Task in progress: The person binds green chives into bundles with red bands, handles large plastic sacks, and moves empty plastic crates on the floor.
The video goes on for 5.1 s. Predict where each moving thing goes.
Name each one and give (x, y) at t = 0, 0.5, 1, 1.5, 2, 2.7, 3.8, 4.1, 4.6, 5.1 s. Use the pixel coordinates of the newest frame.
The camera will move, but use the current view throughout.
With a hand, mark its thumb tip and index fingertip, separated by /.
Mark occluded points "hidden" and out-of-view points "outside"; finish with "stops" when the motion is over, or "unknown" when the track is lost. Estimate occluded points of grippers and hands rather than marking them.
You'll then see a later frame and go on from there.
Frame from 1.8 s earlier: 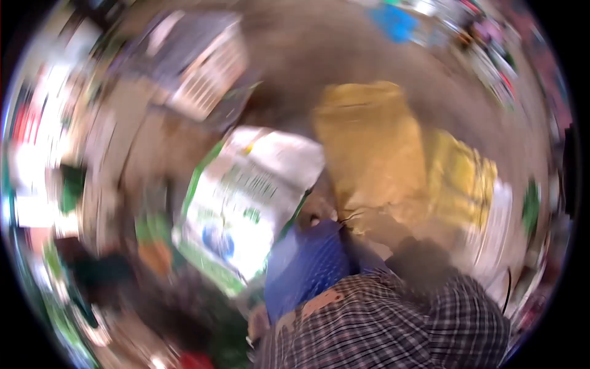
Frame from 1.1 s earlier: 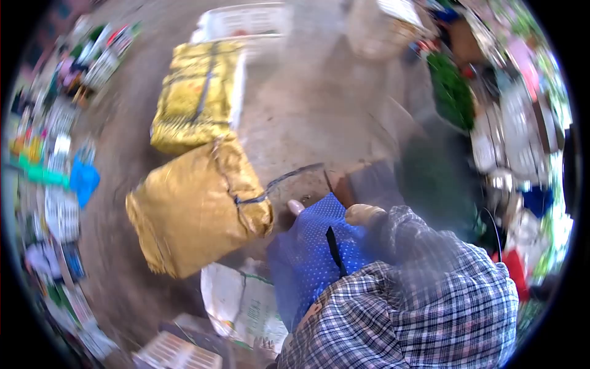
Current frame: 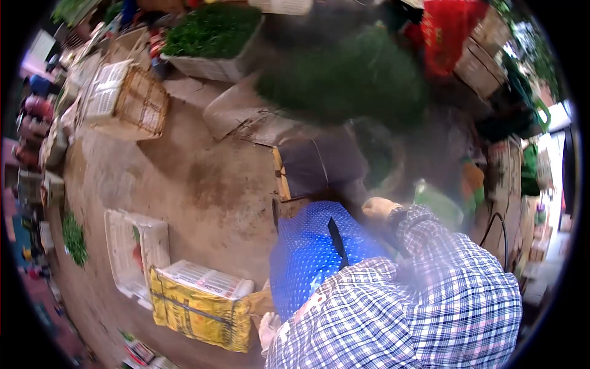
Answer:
stained cream plastic crate with wire handles: (127, 100) (127, 100) (127, 100) (127, 100) (127, 100) (127, 100) (127, 102) (139, 98) (161, 114) (172, 151)
left hand: (272, 318)/(269, 313) (237, 275)/(239, 272) (232, 292)/(236, 289) (214, 297)/(218, 292) (177, 299)/(180, 292) (151, 267)/(153, 260) (78, 100)/(77, 104) (84, 97)/(87, 99) (113, 146)/(116, 147) (142, 230)/(145, 227)
right hand: (365, 213)/(363, 211) (371, 247)/(371, 246) (371, 239)/(372, 244) (360, 238)/(360, 234) (306, 250)/(315, 250) (251, 144)/(269, 152) (231, 208)/(238, 211) (224, 194)/(235, 200) (210, 39)/(227, 66) (178, 152)/(196, 158)

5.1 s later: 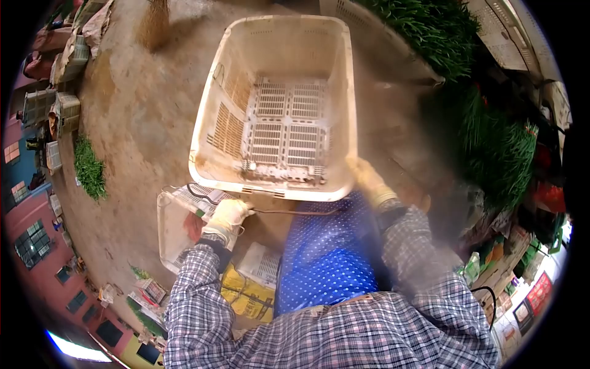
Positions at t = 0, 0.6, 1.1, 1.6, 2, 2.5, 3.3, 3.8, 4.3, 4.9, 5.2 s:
stained cream plastic crate with wire handles: (277, 111) (266, 119) (270, 124) (275, 127) (270, 137) (266, 132) (181, 116) (156, 122) stops
left hand: (247, 213)/(249, 208) (212, 196)/(207, 189) (259, 194)/(261, 194) (265, 200)/(259, 197) (266, 202)/(258, 197) (264, 210)/(257, 208) (176, 206)/(166, 205) (263, 253)/(258, 249) (270, 290)/(269, 285) (319, 303)/(317, 296) (280, 303)/(278, 295)
right hand: (346, 161)/(346, 160) (370, 191)/(373, 188) (320, 118)/(327, 120) (326, 120)/(328, 120) (330, 117)/(334, 116) (321, 133)/(325, 136) (203, 125)/(199, 109) (393, 219)/(399, 216) (346, 188)/(340, 181) (315, 255)/(315, 246) (347, 242)/(346, 233)

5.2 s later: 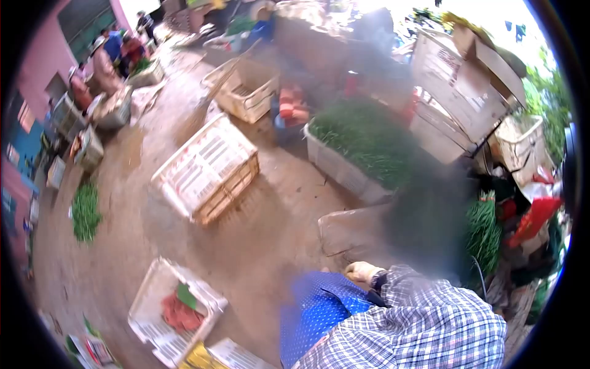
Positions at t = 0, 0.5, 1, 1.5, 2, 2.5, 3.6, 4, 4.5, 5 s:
brown cardboard sheet: (489, 60) (489, 60) (489, 60) (489, 60) (486, 58) (486, 54) (534, 87) (542, 103) (528, 96) (523, 87)
rolled yellow woven sack: (463, 24) (463, 24) (463, 24) (463, 24) (508, 47) (506, 46) hidden hidden (546, 110) hidden
left hand: (250, 343)/(250, 337) (245, 281)/(246, 276) (242, 215)/(242, 217) (324, 170)/(323, 172) (357, 153)/(354, 156) (356, 146)/(352, 149) (397, 126)/(398, 126) (388, 138)/(386, 140) (374, 140)/(371, 142) (405, 106)/(400, 108)
right hand: (346, 278)/(345, 276) (398, 256)/(396, 252) (355, 331)/(355, 332) (475, 188)/(478, 185) (493, 55)/(495, 46) (489, 54)/(492, 46) (543, 81)/(551, 85) (545, 92)/(553, 97) (538, 99)/(545, 104) (524, 88)/(534, 91)

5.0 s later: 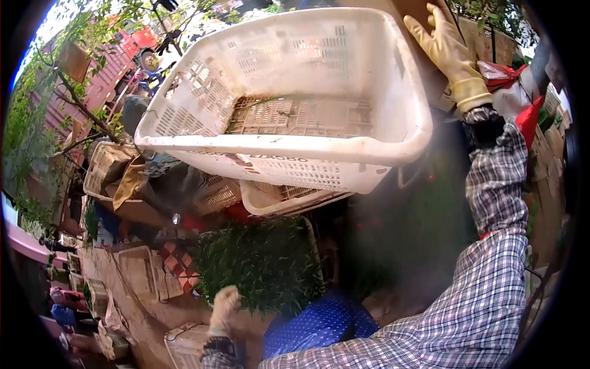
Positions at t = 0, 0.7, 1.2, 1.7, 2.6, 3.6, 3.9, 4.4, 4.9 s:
white plastic crate with printed numbers: (286, 106) (295, 149) (328, 295) (356, 196) (254, 186) (252, 233) (227, 206) (210, 213) (221, 183)
left hand: (237, 292)/(236, 288) (155, 165)/(159, 157) (169, 367)/(167, 337) (170, 343)/(167, 300) (170, 287)/(185, 283) (254, 303)/(258, 301) (173, 242)/(177, 235) (181, 207)/(178, 208) (270, 230)/(266, 229)
right hand: (409, 24)/(432, 8) (434, 112)/(417, 111) (493, 244)/(479, 225) (450, 137)/(440, 138) (283, 107)/(288, 118) (327, 180)/(325, 169) (303, 147)/(302, 144) (286, 182)/(286, 178) (193, 131)/(206, 139)

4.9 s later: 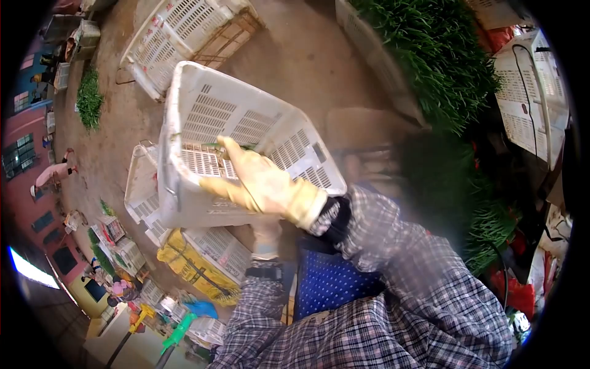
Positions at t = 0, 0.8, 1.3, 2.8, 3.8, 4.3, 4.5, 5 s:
white plastic crate with printed numbers: (240, 148) (260, 187) (265, 186) (406, 133) (374, 136) (380, 139) (371, 128) (310, 76)
left hand: (270, 191)/(269, 183) (226, 250)/(229, 245) (210, 234)/(213, 221) (420, 226)/(421, 188) (401, 207)/(407, 170) (384, 200)/(387, 166) (324, 163)/(305, 132) (292, 118)/(279, 93)
right hand: (211, 184)/(225, 141) (249, 219)/(252, 205) (270, 242)/(271, 225) (424, 200)/(412, 198) (414, 185)/(411, 187) (412, 190)/(413, 188) (403, 178)/(403, 170) (295, 110)/(313, 95)

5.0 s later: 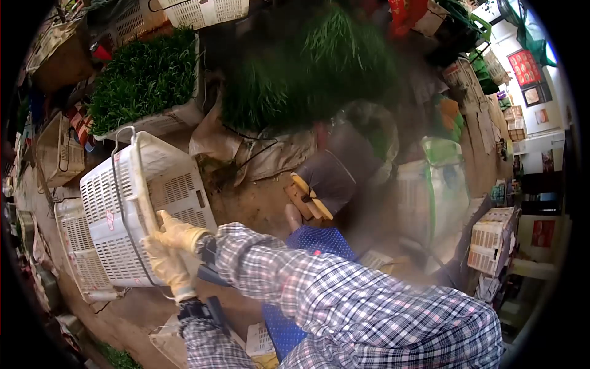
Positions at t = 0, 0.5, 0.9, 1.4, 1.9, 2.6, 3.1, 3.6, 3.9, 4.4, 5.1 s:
white plastic crate with printed numbers: (147, 208) (144, 222) (152, 248) (144, 278) (155, 302) (155, 314) (142, 322) (170, 334) (186, 336) (206, 312) (221, 337)
left hand: (168, 239)/(149, 234) (130, 252)/(121, 249) (120, 289)/(112, 287) (116, 303)/(114, 304) (159, 338)/(153, 337) (164, 343)/(153, 347) (128, 315)/(127, 313) (207, 339)/(215, 334) (216, 346)/(223, 338) (282, 286)/(272, 282) outside
right hand: (156, 236)/(162, 214) (375, 244)/(375, 242) (364, 267)/(364, 264) (351, 239)/(350, 234) (332, 243)/(332, 238) (316, 240)/(316, 234) (318, 217)/(316, 213) (304, 208)/(303, 204) (307, 192)/(305, 190) (325, 199)/(322, 195) (295, 281)/(295, 274)

